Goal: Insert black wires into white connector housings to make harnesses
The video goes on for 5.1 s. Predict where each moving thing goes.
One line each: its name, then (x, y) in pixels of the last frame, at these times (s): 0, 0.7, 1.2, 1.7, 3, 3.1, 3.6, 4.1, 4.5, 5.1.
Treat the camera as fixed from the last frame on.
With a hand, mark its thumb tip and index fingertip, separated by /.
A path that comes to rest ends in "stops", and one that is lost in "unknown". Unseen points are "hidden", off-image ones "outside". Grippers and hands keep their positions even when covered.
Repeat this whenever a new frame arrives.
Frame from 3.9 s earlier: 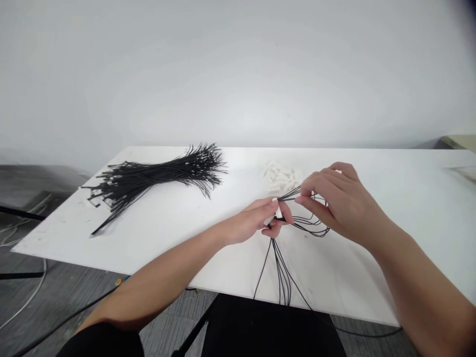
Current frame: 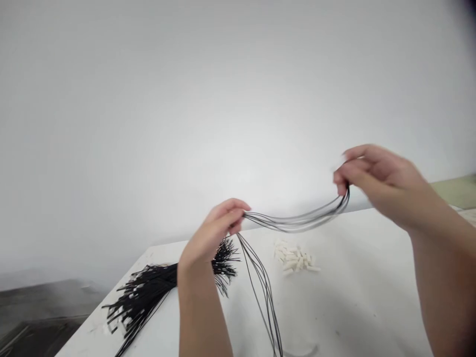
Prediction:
black wire harness with white connectors: (257, 219) (235, 184) (234, 190) (229, 186) (237, 221) (251, 226) (279, 224) (276, 219) (261, 226) (206, 215)
left hand: (242, 210)/(248, 213) (213, 191)/(210, 190) (215, 199)/(215, 192) (210, 193)/(209, 191) (222, 208)/(225, 203) (240, 211)/(244, 202) (276, 219)/(281, 214) (273, 216)/(278, 201) (246, 210)/(250, 191) (175, 208)/(166, 197)
right hand: (342, 172)/(339, 169) (396, 138)/(410, 131) (391, 144)/(409, 131) (368, 145)/(371, 140) unknown

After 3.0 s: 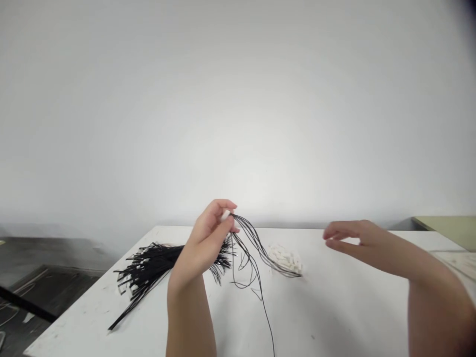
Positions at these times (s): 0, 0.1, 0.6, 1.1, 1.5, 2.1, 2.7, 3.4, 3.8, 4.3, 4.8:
black wire harness with white connectors: (244, 230) (256, 238) (281, 241) (279, 236) (265, 240) (218, 220) (219, 216) (244, 218) (309, 257) (297, 242) (291, 244)
left hand: (232, 216)/(235, 210) (248, 222)/(253, 214) (280, 237)/(284, 232) (277, 233)/(284, 220) (254, 223)/(260, 206) (189, 205)/(182, 193) (189, 201)/(181, 193) (218, 217)/(220, 218) (300, 240)/(301, 248) (288, 226)/(293, 236) (280, 217)/(285, 236)

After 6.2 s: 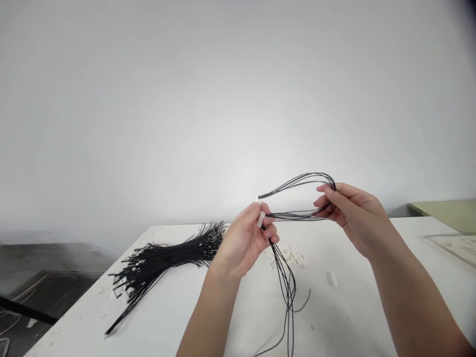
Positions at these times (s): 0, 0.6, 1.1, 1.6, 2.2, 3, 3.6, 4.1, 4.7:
black wire harness with white connectors: (283, 216) (283, 229) (243, 209) (233, 191) (236, 195) (292, 250) (281, 224) (276, 210) (280, 212)
left hand: (260, 202)/(266, 212) (267, 206)/(273, 222) (227, 200)/(229, 205) (209, 193)/(208, 189) (215, 198)/(214, 193) (279, 215)/(289, 235) (266, 206)/(270, 220) (257, 201)/(261, 209) (256, 201)/(263, 210)
right hand: (326, 188)/(318, 191) (320, 211)/(317, 188) (374, 176)/(378, 172) (337, 180)/(338, 181) (329, 182)/(330, 185) (306, 216)/(291, 208) (298, 225)/(295, 213) (282, 233)/(287, 244) (280, 236)/(278, 235)

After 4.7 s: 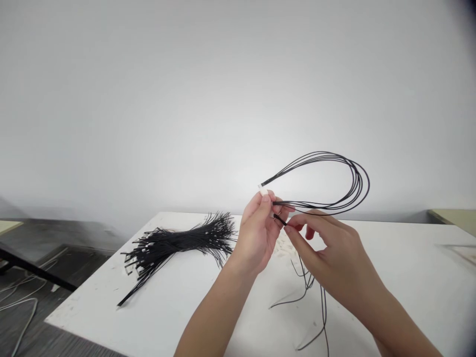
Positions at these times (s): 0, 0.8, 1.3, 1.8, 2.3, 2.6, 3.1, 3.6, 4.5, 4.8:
black wire harness with white connectors: (294, 205) (293, 204) (296, 209) (297, 216) stops
left hand: (269, 192)/(276, 202) (269, 192)/(276, 202) (276, 195)/(278, 204) (278, 198)/(280, 210) (281, 199)/(286, 211) (283, 201)/(288, 212) (283, 202)/(291, 211) (284, 199)/(291, 214) stops
right hand: (292, 230)/(290, 229) (313, 223)/(311, 231) (474, 183)/(428, 178) unknown

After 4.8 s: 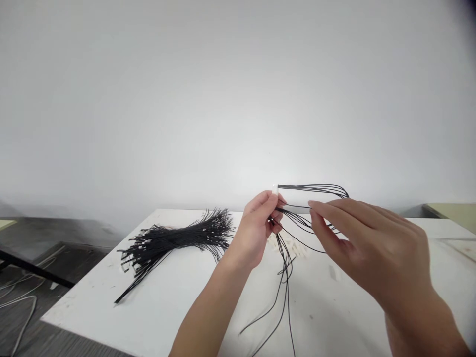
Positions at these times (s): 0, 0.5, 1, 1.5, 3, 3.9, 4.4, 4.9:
black wire harness with white connectors: (293, 215) (296, 224) (297, 230) (298, 235) (299, 242) (284, 204) (282, 197) (284, 195)
left hand: (279, 193)/(285, 207) (288, 198)/(288, 216) (290, 201)/(286, 219) (291, 202)/(291, 219) (288, 202)/(290, 220) (266, 189)/(270, 201) (261, 187)/(266, 196) (259, 186)/(266, 195)
right hand: (321, 217)/(317, 212) (300, 213)/(296, 210) (301, 212)/(300, 220) (305, 214)/(306, 225) (322, 203)/(322, 202) (301, 214)/(292, 219) (293, 227)/(291, 229) (294, 220)/(292, 223)

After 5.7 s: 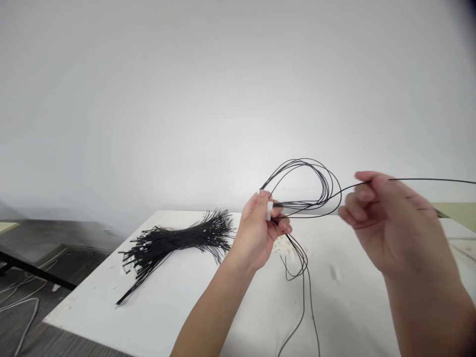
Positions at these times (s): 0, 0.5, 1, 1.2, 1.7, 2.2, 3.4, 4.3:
black wire harness with white connectors: (289, 205) (293, 215) (295, 215) (297, 217) (298, 223) (297, 223) (293, 221) (296, 216)
left hand: (268, 188)/(271, 204) (273, 190)/(276, 204) (274, 189)/(278, 209) (276, 191)/(281, 212) (281, 193)/(282, 214) (281, 193)/(282, 212) (283, 195)/(280, 216) (269, 190)/(276, 203)

